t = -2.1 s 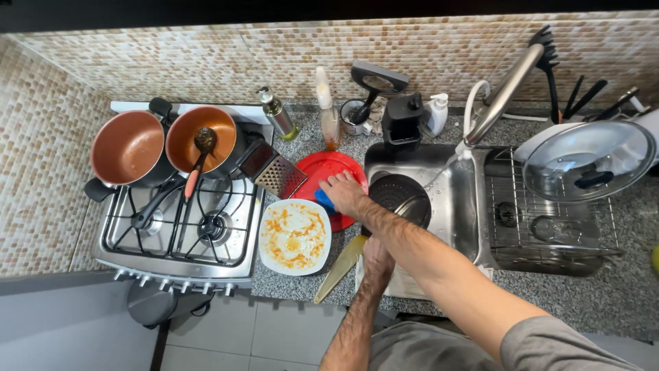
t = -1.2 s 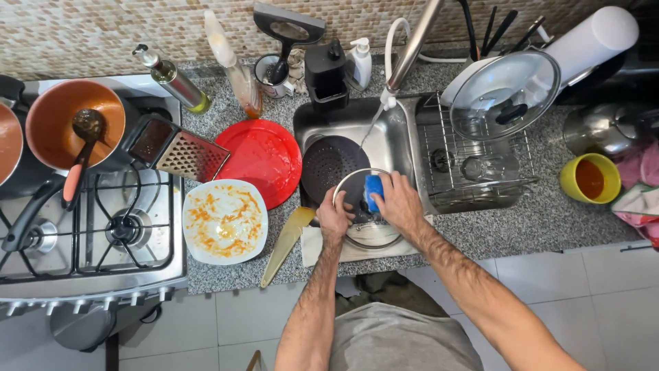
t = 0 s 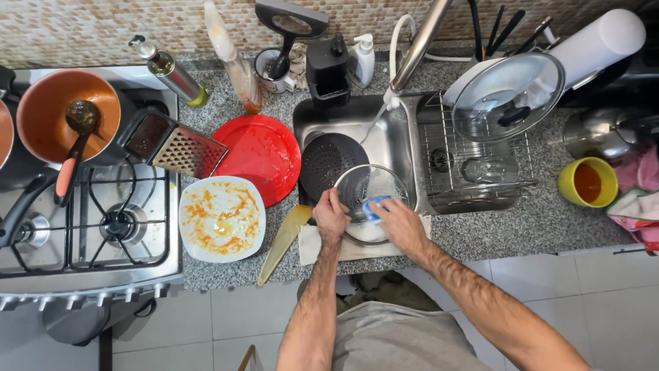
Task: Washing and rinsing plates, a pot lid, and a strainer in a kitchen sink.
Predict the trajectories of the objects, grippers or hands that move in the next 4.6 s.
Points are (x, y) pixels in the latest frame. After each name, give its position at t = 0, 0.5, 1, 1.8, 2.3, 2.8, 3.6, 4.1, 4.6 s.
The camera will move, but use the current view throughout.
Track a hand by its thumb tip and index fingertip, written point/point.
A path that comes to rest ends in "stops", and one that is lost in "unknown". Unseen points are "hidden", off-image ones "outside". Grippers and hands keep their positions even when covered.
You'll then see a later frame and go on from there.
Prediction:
blue sponge: (376, 208) (375, 187) (365, 173) (271, 160) stops
small glass pot lid with black knob: (371, 204) (370, 206) (374, 204) (371, 153) (368, 155) (368, 156) (367, 151) (359, 151) (358, 146)
left hand: (334, 190)/(340, 194) (335, 191)/(341, 196) (341, 186)/(345, 191) (334, 140)/(336, 138) (339, 130)/(340, 134) (336, 142)/(335, 135) (330, 144)/(328, 137) (325, 139)/(324, 133) (324, 141)/(325, 135)
right hand: (379, 221)/(369, 205) (383, 199)/(378, 179) (370, 180)/(368, 169) (371, 144)/(361, 143) (397, 167)/(405, 159) (398, 167)/(399, 159) (419, 158)/(418, 153) (405, 148)/(398, 145) (403, 142)/(402, 146)

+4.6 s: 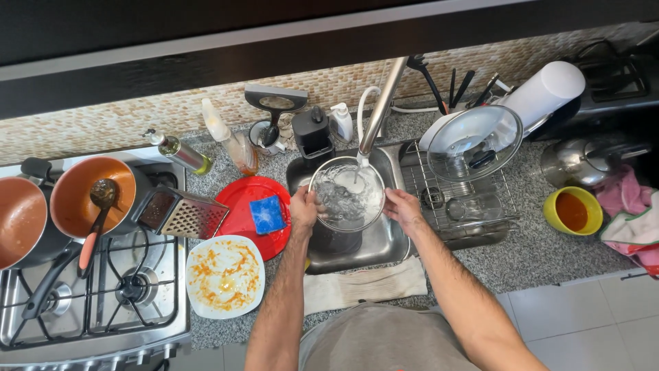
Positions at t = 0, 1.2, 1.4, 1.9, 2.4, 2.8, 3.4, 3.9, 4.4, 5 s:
small glass pot lid with black knob: (347, 195) (360, 208) (362, 207) (369, 207) (361, 204) (380, 185) (378, 174) (359, 179) (355, 201) (367, 194)
left hand: (315, 193)/(316, 187) (369, 233)/(373, 239) (376, 235)/(385, 238) (386, 236)/(393, 238) (387, 228)/(384, 238) (327, 208)/(335, 208) (357, 140)/(366, 155) (314, 167)/(324, 173) (329, 195)/(336, 196) (334, 193)/(339, 195)
right hand: (388, 188)/(388, 191) (376, 184)/(371, 182) (375, 179)/(367, 177) (356, 165)/(358, 174) (363, 203)/(368, 192) (373, 187)/(383, 177) (367, 183)/(377, 171) (359, 188)/(363, 177) (366, 206)/(365, 193) (376, 190)/(369, 182)

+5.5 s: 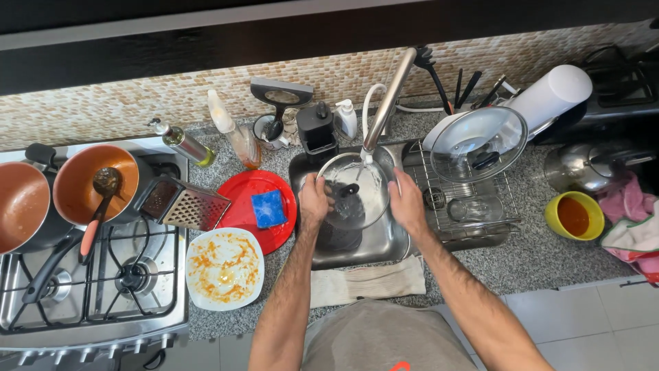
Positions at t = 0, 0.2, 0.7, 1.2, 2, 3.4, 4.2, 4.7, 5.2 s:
small glass pot lid with black knob: (352, 191) (360, 187) (364, 198) (368, 195) (367, 200) (374, 170) (458, 161) (467, 166) (466, 157)
dark gray strainer: (335, 225) (335, 225) (335, 225) (335, 225) (335, 225) (335, 225) (335, 225) (333, 212) (330, 211)
left hand: (319, 177)/(323, 178) (329, 178)/(330, 174) (330, 187)/(334, 185) (332, 184)/(335, 181) (338, 184)/(340, 184) (357, 185)/(348, 171) (334, 228)/(336, 222) (328, 237)/(327, 231) (321, 238)/(318, 232)
right hand: (391, 182)/(392, 169) (358, 197)/(362, 171) (358, 214)/(369, 179) (355, 212)/(365, 177) (368, 234)/(351, 206) (414, 164)/(405, 168) (483, 153)/(474, 143) (480, 157)/(476, 150) (480, 154)/(486, 131)

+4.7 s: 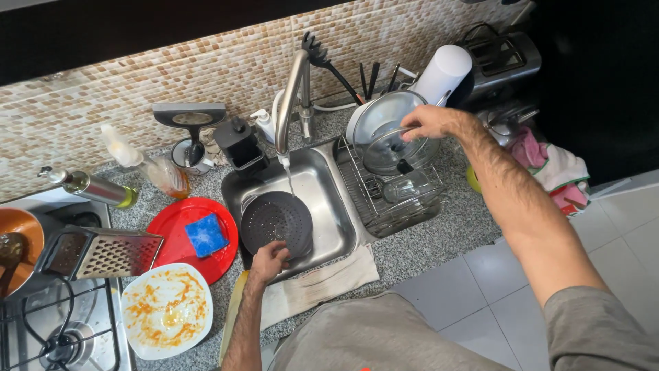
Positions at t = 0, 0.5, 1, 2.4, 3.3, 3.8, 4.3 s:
blue sponge: (206, 235) (206, 235) (206, 235) (206, 235) (191, 229) (246, 266) (265, 263)
dark gray strainer: (276, 225) (278, 226) (283, 221) (301, 199) (285, 237) (268, 229) (253, 230)
left hand: (286, 251)/(285, 245) (282, 254)/(278, 249) (290, 261)/(286, 255) (329, 223)/(289, 194) (262, 257)/(253, 245) (239, 241)/(235, 236) (219, 247)/(215, 244)
right hand: (405, 142)/(401, 135) (403, 139)/(402, 117) (355, 211)/(351, 199) (314, 163)/(315, 171) (212, 232)/(201, 215) (285, 284)/(253, 253) (281, 254)/(280, 261)

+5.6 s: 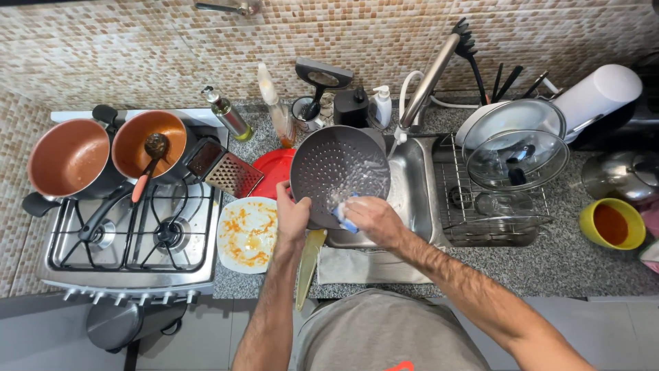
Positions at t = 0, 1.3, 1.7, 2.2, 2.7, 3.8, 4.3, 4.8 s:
blue sponge: (347, 214) (363, 208) (348, 208) (355, 179) (345, 190) (339, 185) (324, 220) (350, 201)
dark gray strainer: (340, 177) (337, 180) (335, 179) (352, 180) (341, 191) (361, 204) (349, 194) (345, 204)
left hand: (306, 205)/(296, 181) (296, 178)/(293, 177) (299, 191)/(296, 181) (318, 188)/(313, 178) (302, 198)/(301, 184) (323, 209)/(321, 203) (307, 199)/(309, 191) (306, 202)/(308, 194)
right hand: (349, 213)/(344, 211) (359, 210)/(363, 209) (349, 211)/(348, 211) (362, 196)/(344, 175) (352, 195)/(348, 190) (341, 193)/(342, 180) (317, 228)/(318, 211) (351, 205)/(352, 205)

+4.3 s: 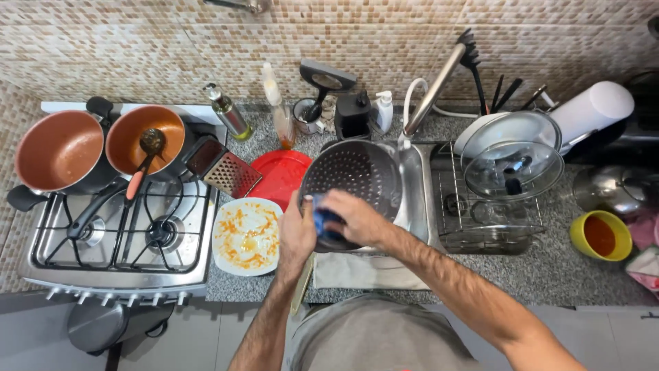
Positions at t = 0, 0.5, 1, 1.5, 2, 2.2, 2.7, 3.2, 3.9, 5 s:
blue sponge: (323, 218) (349, 201) (335, 178) (276, 184) stops
dark gray strainer: (351, 194) (347, 203) (353, 201) (378, 204) (400, 173) (396, 172) (414, 174) (401, 170) (387, 175) (399, 176)
left hand: (309, 196)/(311, 189) (309, 199)/(311, 191) (314, 208)/(314, 209) (356, 202)/(347, 199) (373, 171)/(370, 179) (383, 159)/(370, 174) (404, 151)/(397, 128) (377, 134)/(373, 149) (363, 139)/(368, 156) (381, 145)/(376, 141)
right hand: (318, 226)/(319, 209) (352, 205)/(353, 205) (333, 183)/(343, 184) (350, 182)/(340, 183) (381, 181)/(375, 184) (375, 194)/(376, 191) (407, 139)/(406, 149) (405, 137)/(408, 150) (390, 136)/(397, 132) (410, 139)/(415, 155)

